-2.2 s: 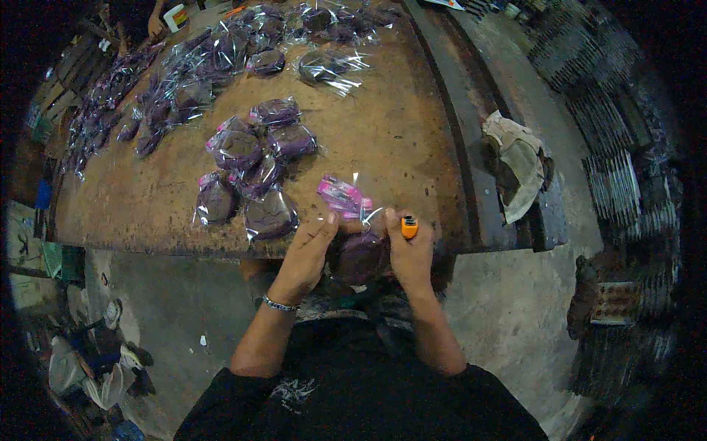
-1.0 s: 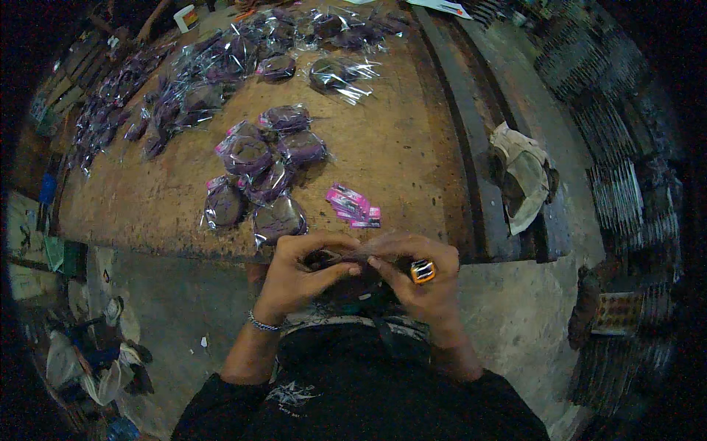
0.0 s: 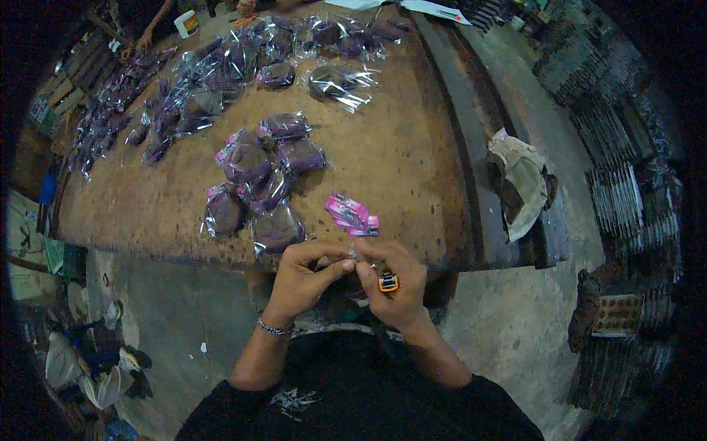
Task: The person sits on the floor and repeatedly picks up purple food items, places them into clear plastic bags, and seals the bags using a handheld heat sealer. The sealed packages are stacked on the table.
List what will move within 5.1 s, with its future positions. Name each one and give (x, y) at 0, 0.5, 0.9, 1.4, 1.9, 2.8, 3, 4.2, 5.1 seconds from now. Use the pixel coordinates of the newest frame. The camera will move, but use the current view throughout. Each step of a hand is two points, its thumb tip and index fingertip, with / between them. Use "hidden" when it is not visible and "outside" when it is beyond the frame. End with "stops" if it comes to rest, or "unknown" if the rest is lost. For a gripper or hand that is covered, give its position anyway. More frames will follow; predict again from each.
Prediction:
orange stapler-like sealer: (388, 282) (392, 270) (373, 264) (361, 210) (370, 212) (390, 232) (392, 226) (422, 233) (423, 228)
clear bag of purple food: (349, 278) (347, 266) (336, 260) (333, 258) (333, 260) (355, 271) (357, 261) (326, 127) (326, 127)
clear bag of purple food: (328, 82) (328, 82) (328, 82) (328, 82) (328, 82) (328, 82) (328, 82) (327, 79) (310, 53)
left hand: (349, 264)/(349, 254) (352, 246)/(350, 240) (343, 239)/(341, 242) (320, 234)/(321, 232) (321, 241)/(323, 237) (354, 252)/(350, 239) (362, 255)/(354, 247) (322, 100)/(316, 89) (304, 58)/(302, 44)
right hand: (365, 260)/(366, 246) (364, 253)/(365, 245) (354, 247)/(356, 237) (343, 211)/(352, 205) (353, 208)/(358, 201) (387, 212)/(378, 221) (384, 219)/(370, 239) (410, 224)/(407, 237) (407, 221)/(405, 227)

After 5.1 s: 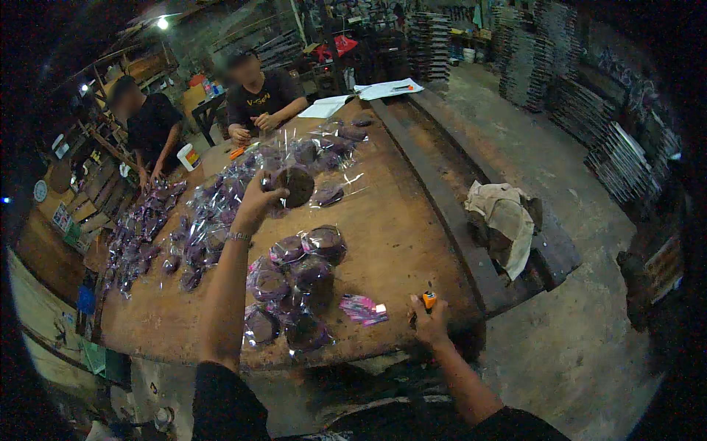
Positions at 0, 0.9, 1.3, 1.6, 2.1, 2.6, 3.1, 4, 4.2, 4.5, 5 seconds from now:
orange stapler-like sealer: (428, 301) (398, 322) (392, 319) (383, 353) (398, 327) (394, 325) (388, 337) (373, 316) (359, 304) (362, 303) (385, 328)
clear bag of purple food: (293, 185) (370, 340) (366, 349) (355, 346) (369, 350) (367, 348) (361, 349) (357, 347) (355, 346) (352, 347) (360, 355)
left hand: (289, 192)/(284, 179) (371, 329)/(374, 326) (337, 316)/(361, 320) (348, 319)/(351, 313) (360, 329)/(363, 320) (369, 335)/(364, 322) (359, 330)/(358, 327) (345, 332)/(345, 330) (338, 331)/(337, 329) (339, 333)/(338, 327) (344, 332)/(350, 329)
right hand: (412, 299)/(412, 305) (381, 322)/(386, 318) (371, 315)/(372, 322) (359, 346)/(363, 336) (374, 323)/(380, 323) (373, 322)/(373, 312) (366, 328)/(363, 319) (355, 320)/(358, 310) (353, 307)/(357, 296) (359, 308)/(360, 298) (363, 332)/(365, 325)

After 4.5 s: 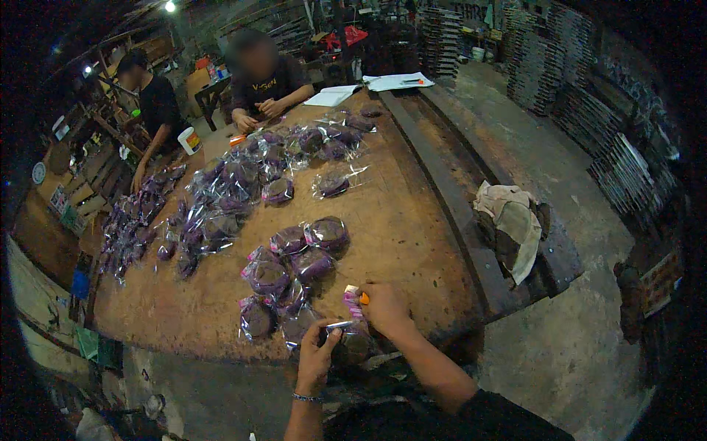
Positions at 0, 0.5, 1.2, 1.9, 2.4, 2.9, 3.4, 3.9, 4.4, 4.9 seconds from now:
orange stapler-like sealer: (363, 299) (388, 327) (394, 327) (412, 306) (442, 298) (428, 304) (427, 299) (410, 305) (408, 316) (404, 310)
clear bag of purple food: (351, 344) (360, 353) (367, 352) (383, 349) (345, 293) (318, 233) stops
clear bag of purple food: (331, 184) (331, 184) (331, 184) (331, 184) (331, 184) (331, 184) (328, 201) (338, 289) (369, 333) (368, 338)
left hand: (340, 330)/(339, 324) (344, 329)/(351, 326) (357, 329)/(356, 321) (383, 339)/(379, 324) (335, 280)/(331, 271) (328, 186)/(319, 170) (319, 200)/(316, 187) (319, 288)/(327, 270) (367, 322)/(371, 321) (336, 313)/(352, 315)
right hand: (360, 304)/(362, 294) (365, 330)/(367, 322) (363, 333)/(370, 329) (398, 299)/(390, 313) (433, 289)/(428, 300) (413, 299)/(414, 310) (411, 297)/(413, 305) (391, 300)/(389, 302) (387, 313)/(389, 311) (383, 305)/(392, 314)

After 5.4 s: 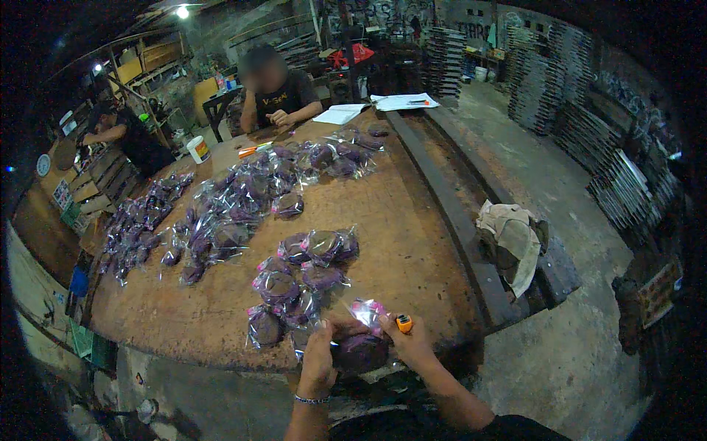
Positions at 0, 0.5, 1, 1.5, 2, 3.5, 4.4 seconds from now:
orange stapler-like sealer: (404, 323) (394, 335) (400, 349) (404, 344) (394, 339) (401, 340) (389, 339)
clear bag of purple food: (360, 349) (362, 359) (369, 367) (370, 361) stops
left hand: (327, 319)/(354, 321) (328, 323)/(350, 327) (362, 343)/(360, 350) (365, 347)/(364, 330) (369, 348)/(365, 333) (370, 349)/(368, 342) (361, 345)/(360, 341)
right hand: (378, 321)/(379, 326) (369, 337)/(374, 334) (375, 345)/(376, 339) (383, 341)/(387, 335) (374, 335)/(370, 323) (378, 337)/(374, 330) (369, 338)/(371, 327)

